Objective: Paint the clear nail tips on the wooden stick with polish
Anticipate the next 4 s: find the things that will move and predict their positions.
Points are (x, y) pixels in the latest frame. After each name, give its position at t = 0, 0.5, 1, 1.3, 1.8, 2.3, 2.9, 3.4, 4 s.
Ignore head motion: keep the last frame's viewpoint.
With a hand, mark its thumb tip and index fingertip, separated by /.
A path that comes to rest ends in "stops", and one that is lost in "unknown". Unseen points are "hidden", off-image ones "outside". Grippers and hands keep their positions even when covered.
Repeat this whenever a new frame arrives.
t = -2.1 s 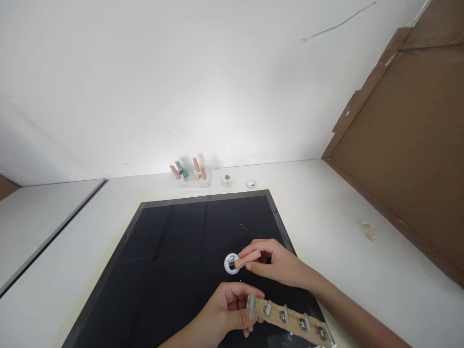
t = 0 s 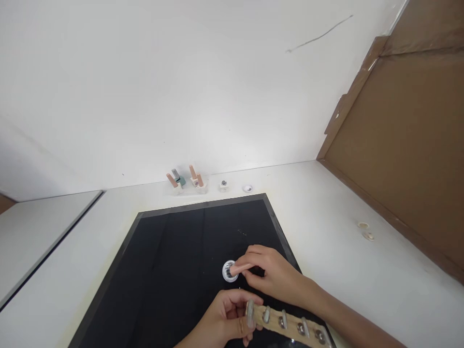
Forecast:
wooden stick with clear nail tips: (286, 326) (285, 326) (284, 327) (284, 327) (283, 327) (285, 327) (285, 326) (282, 319) (278, 313)
nail polish brush with peach cap: (241, 268) (247, 259) (248, 258) (249, 258) (254, 257) (263, 260) (263, 256) (270, 242) (275, 264)
left hand: (257, 322)/(262, 306) (257, 325)/(262, 307) (256, 326)/(262, 307) (257, 328)/(262, 307) (256, 325)/(261, 307) (257, 324)/(262, 306) (257, 320)/(261, 306) (257, 311)/(259, 301) (252, 309)/(255, 298)
right hand: (250, 271)/(233, 272) (254, 263)/(244, 264) (256, 262)/(243, 262) (255, 261)/(246, 260) (258, 259)/(259, 262) (261, 261)/(274, 267) (270, 259)/(271, 254) (269, 244)/(265, 222) (272, 267)/(273, 261)

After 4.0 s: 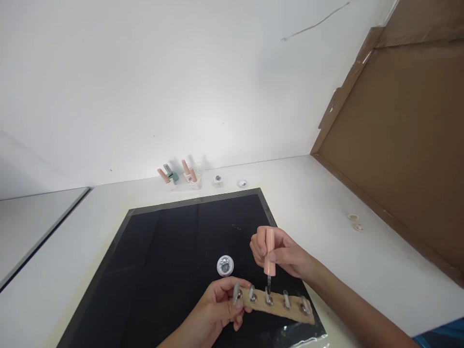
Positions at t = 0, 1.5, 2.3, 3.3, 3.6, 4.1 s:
nail polish brush with peach cap: (270, 257) (266, 251) (267, 251) (266, 249) (263, 250) (264, 245)
right hand: (266, 259)/(267, 254) (260, 251)/(263, 249) (261, 250)/(264, 248) (261, 246)/(263, 244) (257, 250)/(260, 247) (258, 244)/(263, 242)

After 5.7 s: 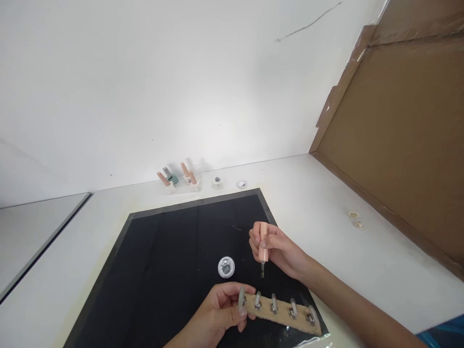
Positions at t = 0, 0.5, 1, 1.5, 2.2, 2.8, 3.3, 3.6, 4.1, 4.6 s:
wooden stick with clear nail tips: (278, 311) (277, 312) (277, 315) (278, 323) (276, 332) (277, 332) (276, 332) (277, 332) (276, 332) (278, 327)
nail polish brush with peach cap: (263, 246) (264, 247) (264, 247) (263, 248) (256, 261) (253, 271) (255, 267) (256, 263) (257, 259) (253, 265)
left hand: (251, 307)/(255, 292) (251, 311)/(253, 294) (250, 310)/(254, 289) (253, 316)/(252, 301) (252, 312)/(255, 299) (253, 310)/(256, 298) stops
right hand: (258, 246)/(261, 244) (259, 246)/(261, 243) (258, 247)/(261, 244) (258, 247)/(261, 244) (252, 262)/(252, 256) (250, 277)/(250, 268) (249, 271)/(251, 265) (249, 269)/(254, 262) (251, 263)/(256, 258) (250, 267)/(249, 262)

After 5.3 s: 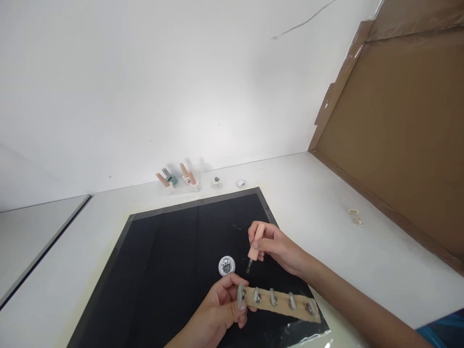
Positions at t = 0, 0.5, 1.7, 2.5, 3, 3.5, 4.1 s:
wooden stick with clear nail tips: (277, 303) (271, 287) (219, 238) (214, 246) (214, 246) (217, 245) (219, 246)
nail polish brush with peach cap: (256, 246) (264, 227) (271, 207) (246, 261) (246, 261) (251, 253) (250, 259)
left hand: (249, 302)/(247, 289) (247, 304)/(241, 285) (205, 255)/(197, 254) (216, 268)/(210, 273) (217, 269)/(209, 273) (217, 272)/(209, 274) (220, 273)/(214, 274)
right hand: (250, 245)/(254, 243) (261, 222)/(266, 223) (270, 207)/(272, 203) (248, 267)/(243, 259) (248, 265)/(242, 261) (253, 257)/(248, 253) (251, 260)/(248, 259)

